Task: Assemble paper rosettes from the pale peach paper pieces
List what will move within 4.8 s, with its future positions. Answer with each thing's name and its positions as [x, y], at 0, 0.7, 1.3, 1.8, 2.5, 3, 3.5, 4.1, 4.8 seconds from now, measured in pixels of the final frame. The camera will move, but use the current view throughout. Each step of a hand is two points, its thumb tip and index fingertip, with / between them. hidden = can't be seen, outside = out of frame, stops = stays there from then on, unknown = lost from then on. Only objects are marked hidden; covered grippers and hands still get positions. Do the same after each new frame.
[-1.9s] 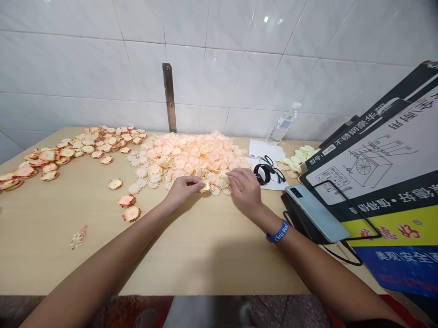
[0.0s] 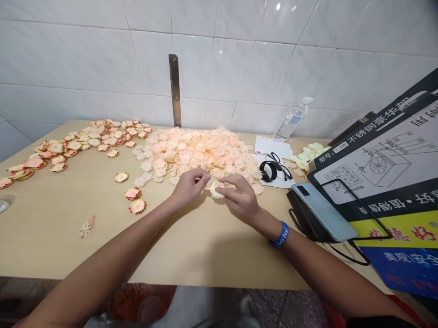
red-edged paper rosette stack: [210, 184] [208, 178] [211, 183] [216, 188] [202, 175] [210, 181] [213, 183] [219, 188] [217, 186]
pale peach paper piece: [216, 192] [210, 213] [214, 206] stops
left hand: [211, 176]/[210, 184] [207, 168]/[207, 178] [209, 174]/[210, 182] [215, 187]/[220, 190] [201, 172]/[203, 171] [215, 179]/[209, 181] [218, 183]/[211, 184] [226, 185]/[217, 186] [228, 188]/[221, 189]
right hand: [223, 192]/[213, 191] [208, 216]/[209, 209] [221, 196]/[210, 194] [221, 190]/[215, 189] [227, 204]/[220, 209] [235, 176]/[230, 174] [222, 186]/[221, 187] stops

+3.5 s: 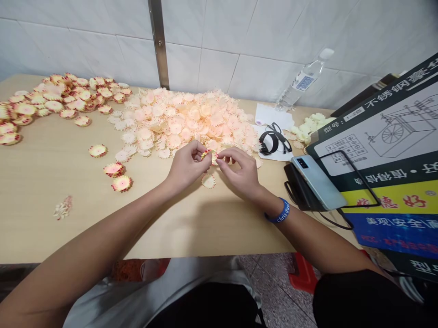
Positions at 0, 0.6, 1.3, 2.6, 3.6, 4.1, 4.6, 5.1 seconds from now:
red-edged paper rosette stack: [208, 156] [215, 161] [212, 159] [212, 160] [193, 148] [210, 160] [208, 162] [213, 164]
pale peach paper piece: [209, 181] [209, 181] [209, 181] [209, 181] [210, 177] [216, 165] hidden hidden
left hand: [213, 156]/[205, 158] [223, 157]/[213, 159] [225, 161]/[217, 162] [225, 162]/[217, 162] [202, 149]/[201, 150] [219, 161]/[219, 167] [218, 163]/[204, 171] [219, 156]/[205, 173]
right hand: [218, 159]/[217, 161] [221, 156]/[222, 161] [220, 158]/[219, 162] [221, 160]/[221, 163] [211, 170]/[214, 173] [218, 158]/[220, 164] [210, 166]/[213, 162] [213, 165]/[218, 163]

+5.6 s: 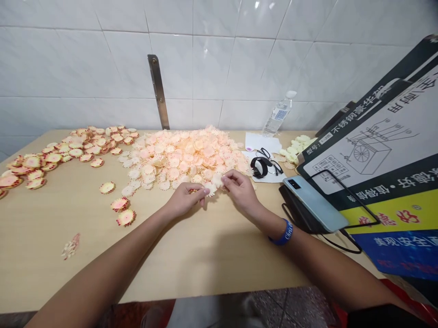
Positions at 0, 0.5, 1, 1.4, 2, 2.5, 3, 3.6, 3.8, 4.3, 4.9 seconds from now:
red-edged paper rosette stack: [209, 190] [207, 190] [198, 186] [200, 192] [201, 186] [204, 189] [207, 190] [207, 188] [209, 189] [201, 190] [203, 189]
left hand: [211, 190]/[203, 206] [210, 188]/[205, 197] [206, 180]/[205, 183] [206, 178]/[200, 198] [208, 182]/[205, 178] [199, 188]/[207, 193] [208, 186]/[202, 198] [209, 185]/[203, 196] [210, 184]/[207, 196] [203, 183]/[197, 200] [203, 182]/[202, 196]
right hand: [223, 177]/[225, 182] [211, 189]/[210, 187] [228, 171]/[223, 157] [205, 197]/[202, 184] [214, 184]/[215, 187] [215, 186]/[216, 191] [212, 190]/[206, 189] [213, 184]/[214, 188] [219, 180]/[219, 184] [238, 165]/[242, 173] [209, 199]/[210, 191]

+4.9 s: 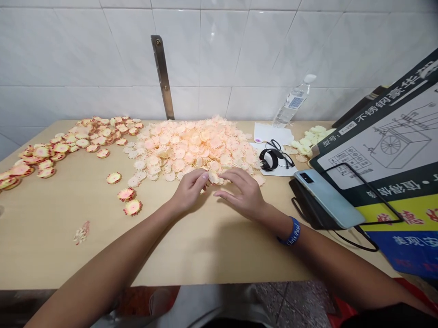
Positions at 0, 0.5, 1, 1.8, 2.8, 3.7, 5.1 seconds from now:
red-edged paper rosette stack: [209, 180] [219, 181] [189, 166] [212, 181] [206, 176] [205, 180] [200, 171]
pale peach paper piece: hidden hidden hidden hidden [220, 180] [196, 218] [196, 218]
left hand: [209, 173]/[208, 188] [216, 184]/[216, 190] [198, 164]/[190, 162] [216, 181]/[214, 183] [211, 174]/[201, 184] [213, 174]/[201, 190] [204, 167]/[204, 176]
right hand: [215, 191]/[216, 183] [235, 166]/[238, 175] [230, 173]/[222, 168] [217, 177]/[217, 180] [228, 171]/[228, 180] [236, 159]/[238, 169] [231, 166]/[228, 158]

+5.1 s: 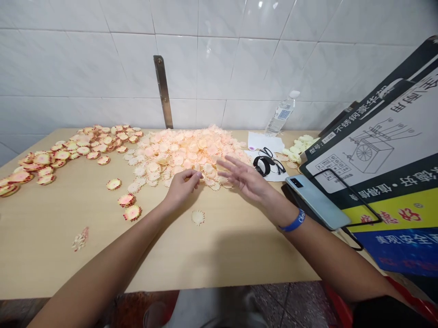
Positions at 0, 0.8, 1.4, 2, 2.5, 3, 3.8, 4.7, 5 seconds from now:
red-edged paper rosette stack: [198, 177] [188, 176] [182, 171] [179, 171] [191, 175] [201, 182] [211, 195] [201, 180] [188, 172]
left hand: [202, 174]/[202, 182] [189, 173]/[195, 171] [182, 176]/[188, 167] [179, 171]/[185, 165] [198, 168]/[197, 169] [210, 176]/[209, 181] [216, 183]/[212, 197] [204, 178]/[203, 182] [188, 169]/[189, 173]
right hand: [227, 172]/[224, 165] [199, 221]/[196, 211] [204, 210]/[199, 209] [207, 205]/[192, 192] [217, 187]/[208, 182] [219, 185]/[211, 180] [215, 185]/[215, 189] [217, 134]/[217, 141] [191, 176]/[180, 165]

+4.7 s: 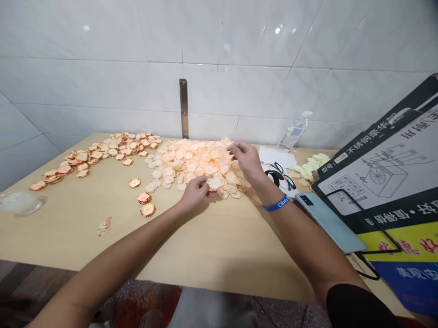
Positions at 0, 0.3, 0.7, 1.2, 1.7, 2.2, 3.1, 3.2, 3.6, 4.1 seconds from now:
red-edged paper rosette stack: [211, 187] [200, 178] [200, 180] [208, 181] [202, 182] stops
left hand: [214, 184]/[213, 188] [200, 175]/[201, 179] [200, 175]/[197, 185] [210, 179]/[209, 183] [209, 182]/[205, 185] [205, 176]/[198, 190] [203, 175]/[199, 189] [206, 177]/[200, 188] [200, 180]/[195, 188] [205, 178]/[198, 191]
right hand: [229, 146]/[228, 152] [202, 182]/[194, 171] [203, 172]/[200, 177] [212, 164]/[213, 170] [223, 161]/[215, 156] [205, 176]/[203, 179] [204, 179]/[201, 183] [205, 177]/[202, 181] [204, 174]/[202, 180] [210, 168]/[212, 175]

